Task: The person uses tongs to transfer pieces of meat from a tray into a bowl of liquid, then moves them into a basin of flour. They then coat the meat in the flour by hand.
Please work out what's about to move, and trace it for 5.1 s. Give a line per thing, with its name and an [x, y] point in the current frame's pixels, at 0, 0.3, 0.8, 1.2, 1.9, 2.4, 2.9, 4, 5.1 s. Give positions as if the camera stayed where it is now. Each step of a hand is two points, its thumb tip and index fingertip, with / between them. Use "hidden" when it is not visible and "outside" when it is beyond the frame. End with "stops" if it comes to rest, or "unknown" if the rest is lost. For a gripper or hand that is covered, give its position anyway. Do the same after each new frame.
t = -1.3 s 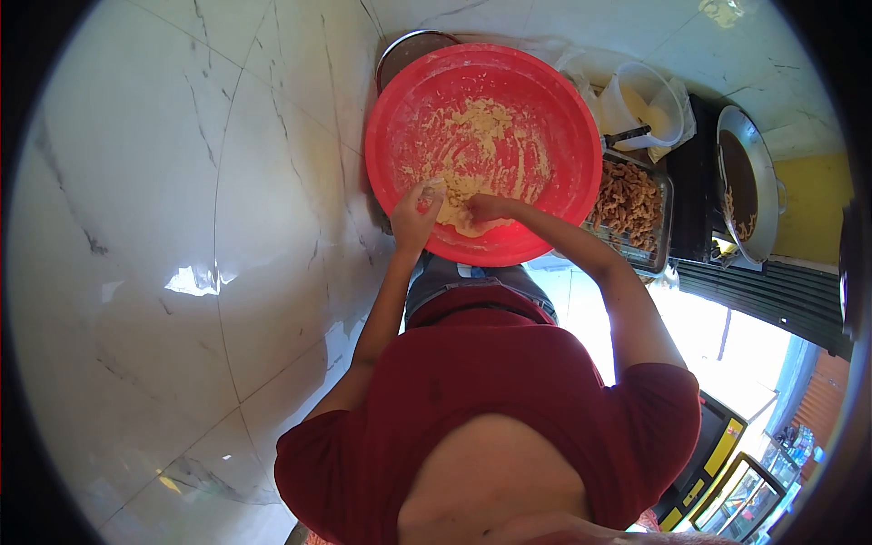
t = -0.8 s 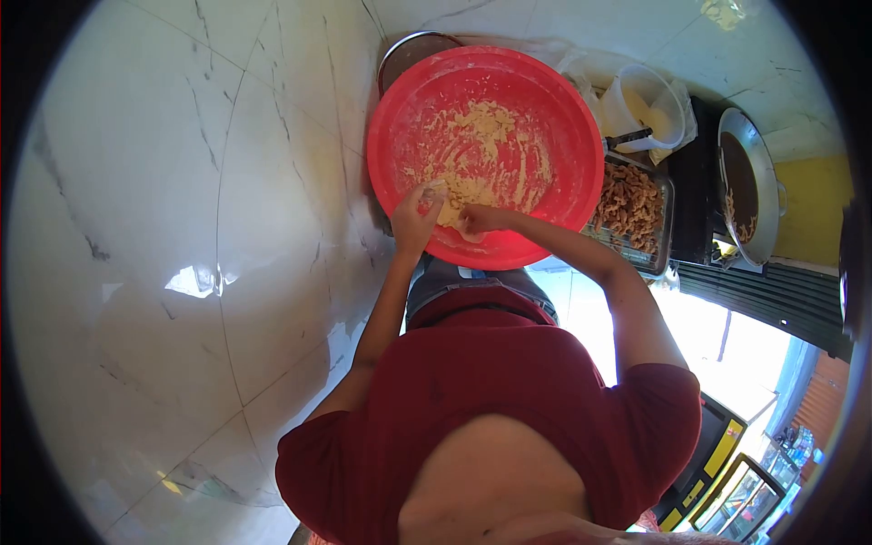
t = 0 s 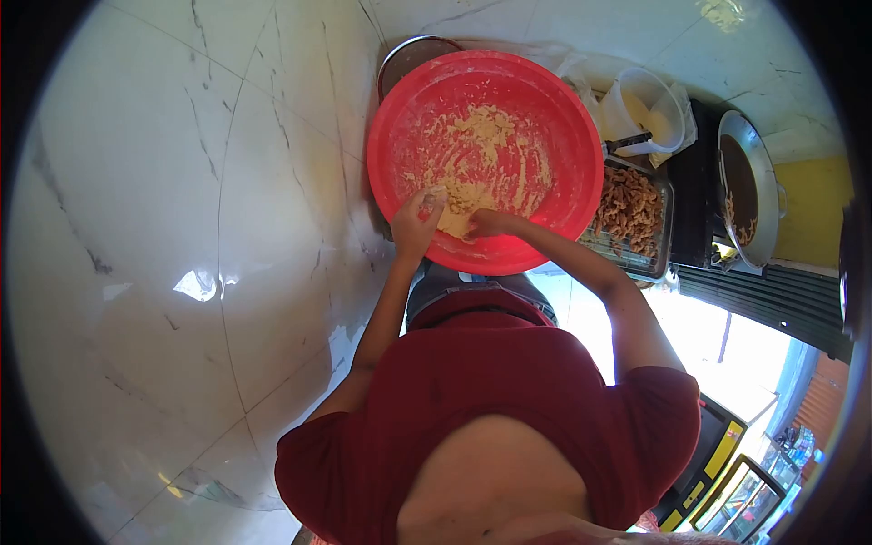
bunch of pale meat strips: [432, 202] [434, 198] [467, 199] [483, 200] [427, 199] [424, 202] [428, 200] [492, 186] [428, 203]
flour-coated piece of meat: [469, 229] [469, 235] [489, 191] [494, 187] hidden hidden hidden [503, 177] hidden
left hand: [442, 200]/[435, 192] [442, 200]/[434, 191] [468, 200]/[472, 198] [483, 198]/[485, 195] [424, 197]/[425, 195] [423, 197]/[422, 194] [423, 197]/[425, 196] [501, 190]/[498, 187] [436, 202]/[430, 193]
right hand: [466, 238]/[469, 231] [469, 242]/[468, 244] [490, 198]/[482, 194] [500, 187]/[488, 192] [489, 195]/[488, 188] [481, 193]/[482, 188] [464, 232]/[467, 231] [507, 183]/[498, 177] [479, 202]/[477, 195]

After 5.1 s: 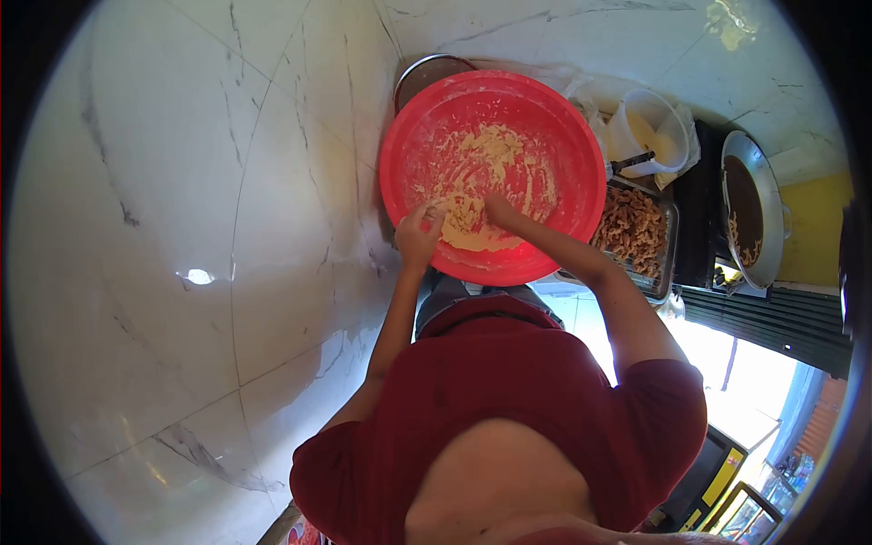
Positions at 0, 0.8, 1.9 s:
flour-coated piece of meat: hidden [471, 231] [485, 218]
right hand: [486, 218]/[484, 211] [475, 226]/[466, 229] [484, 219]/[483, 218]

